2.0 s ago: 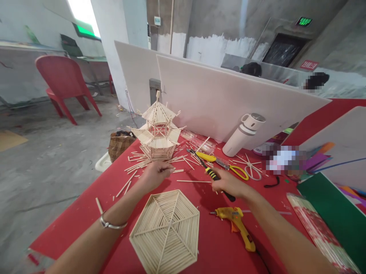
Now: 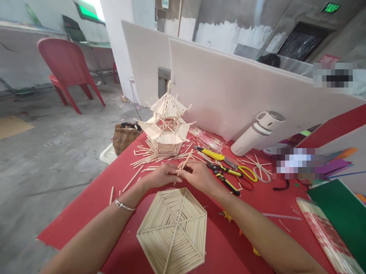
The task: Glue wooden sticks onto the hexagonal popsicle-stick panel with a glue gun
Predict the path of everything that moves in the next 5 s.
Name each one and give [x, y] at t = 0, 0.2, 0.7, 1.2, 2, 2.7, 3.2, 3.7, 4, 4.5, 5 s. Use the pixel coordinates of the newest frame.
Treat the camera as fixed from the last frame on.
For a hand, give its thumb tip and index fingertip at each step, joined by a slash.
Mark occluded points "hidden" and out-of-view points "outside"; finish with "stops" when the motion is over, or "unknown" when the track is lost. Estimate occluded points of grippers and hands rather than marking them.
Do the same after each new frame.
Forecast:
black and yellow cutting pliers: [222, 174] [222, 174] [222, 174] [222, 174] [222, 174] [219, 171] [222, 169] [189, 174] [187, 173] [186, 172] [205, 180]
long wooden stick: [186, 161] [185, 161] [184, 163] [186, 164] [185, 165] [177, 157] [172, 154] [173, 152] [175, 151] [181, 151] [194, 164]
left hand: [183, 181]/[180, 184] [182, 182]/[179, 185] [180, 183]/[179, 185] [184, 184]/[182, 183] [185, 182]/[188, 179] [182, 168]/[180, 167] [175, 164]/[176, 165] [167, 163]/[171, 168] [166, 163]/[171, 166] [169, 164]/[172, 169] [176, 171]/[173, 178]
right hand: [177, 172]/[176, 173] [177, 172]/[177, 175] [177, 174]/[178, 178] [179, 175]/[177, 179] [178, 177]/[176, 178] [226, 184]/[225, 166] [232, 176]/[210, 179] [195, 197]/[191, 168] [189, 195]/[191, 166] [189, 194]/[188, 166] [213, 205]/[205, 184]

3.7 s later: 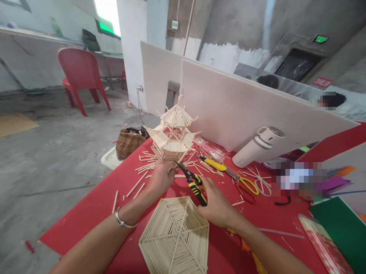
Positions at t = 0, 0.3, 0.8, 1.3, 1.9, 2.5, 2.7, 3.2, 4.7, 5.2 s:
black and yellow cutting pliers: [193, 183] [191, 181] [191, 180] [209, 190] [202, 190] [201, 193] [202, 193] [207, 200] [201, 193] [207, 200]
long wooden stick: [180, 160] [182, 158] [186, 159] [198, 173] [200, 165] stops
left hand: [174, 170]/[177, 176] [172, 170]/[177, 173] [175, 171]/[177, 176] [180, 179]/[178, 185] [193, 176]/[192, 178] [190, 176]/[186, 184] [188, 174]/[185, 183] [189, 173]/[185, 183] stops
right hand: [199, 206]/[196, 177] [194, 204]/[195, 174] [193, 202]/[193, 174] [217, 215]/[209, 193] [207, 216]/[201, 185] [208, 217]/[201, 187] [208, 218]/[200, 188] [214, 229]/[205, 208] [205, 216]/[202, 182] [219, 233]/[202, 209]

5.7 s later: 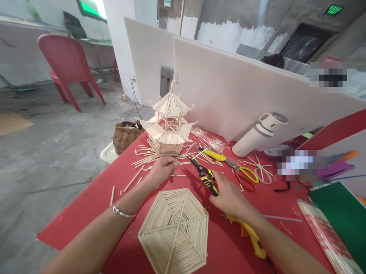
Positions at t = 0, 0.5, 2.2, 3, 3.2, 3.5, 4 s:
black and yellow cutting pliers: [206, 177] [218, 172] stops
yellow hot glue gun: [247, 230] [247, 230] [249, 208] [225, 192] stops
short wooden stick: [176, 162] [179, 172] [176, 184] [180, 185] stops
left hand: [180, 163]/[177, 171] [178, 171]/[176, 176] [171, 186]/[173, 188] [172, 187]/[173, 189] stops
right hand: [213, 194]/[209, 176] [222, 181]/[223, 164] [248, 219]/[247, 211] [194, 182]/[190, 174] [189, 184]/[184, 179] [191, 187]/[185, 180] [190, 189]/[185, 180]

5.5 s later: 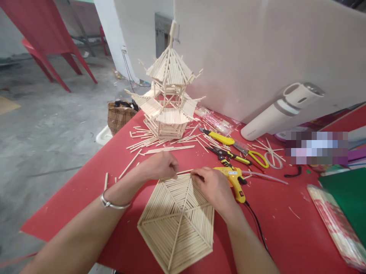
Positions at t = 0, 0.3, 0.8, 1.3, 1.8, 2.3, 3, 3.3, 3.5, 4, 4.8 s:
yellow hot glue gun: [234, 179] [234, 179] [234, 179] [231, 178] [231, 176] [196, 173] [187, 172] [187, 172] [188, 172] [189, 172] [197, 171]
short wooden stick: [184, 175] [184, 175] [184, 175] [184, 174] [182, 164] [172, 164] stops
left hand: [175, 177]/[175, 177] [175, 178]/[175, 178] [174, 176]/[177, 177] [172, 175]/[179, 177] [174, 168]/[174, 171] [173, 165]/[174, 166] stops
right hand: [194, 175]/[190, 175] [195, 176]/[190, 175] [195, 176]/[189, 175] [241, 185]/[242, 183] [230, 184]/[232, 185] [191, 185]/[203, 181] [193, 180]/[196, 176] [194, 180]/[196, 176] [194, 181]/[196, 176] [195, 181]/[197, 176] [204, 181]/[205, 178]

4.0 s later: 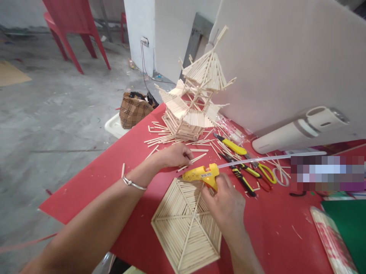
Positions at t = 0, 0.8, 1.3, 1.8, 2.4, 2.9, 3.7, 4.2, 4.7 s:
yellow hot glue gun: [204, 174] [212, 176] [221, 177] [230, 178] [238, 180] [241, 190] [248, 196] stops
short wooden stick: [189, 164] [189, 164] [189, 164] [189, 164] [189, 164] [195, 170] [200, 174] [200, 175] [197, 176]
left hand: [190, 165]/[191, 166] [190, 166]/[191, 167] [190, 167]/[191, 167] [191, 166]/[192, 167] [192, 166]/[191, 166] [192, 171]/[192, 172] [190, 174]/[192, 177] stops
right hand: [210, 185]/[212, 180] [218, 186]/[219, 183] [226, 188]/[228, 185] [233, 189]/[236, 186] [233, 188]/[241, 188] [247, 194]/[253, 192] [210, 178]/[206, 174] [227, 184]/[222, 177] [211, 178]/[205, 176]

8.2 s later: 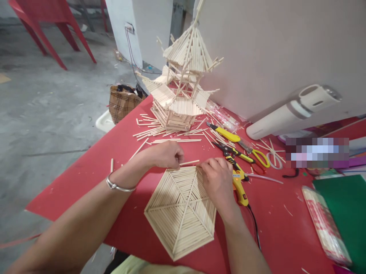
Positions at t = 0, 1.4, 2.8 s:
left hand: [175, 167]/[177, 168] [173, 165]/[175, 171] [171, 168]/[168, 167]

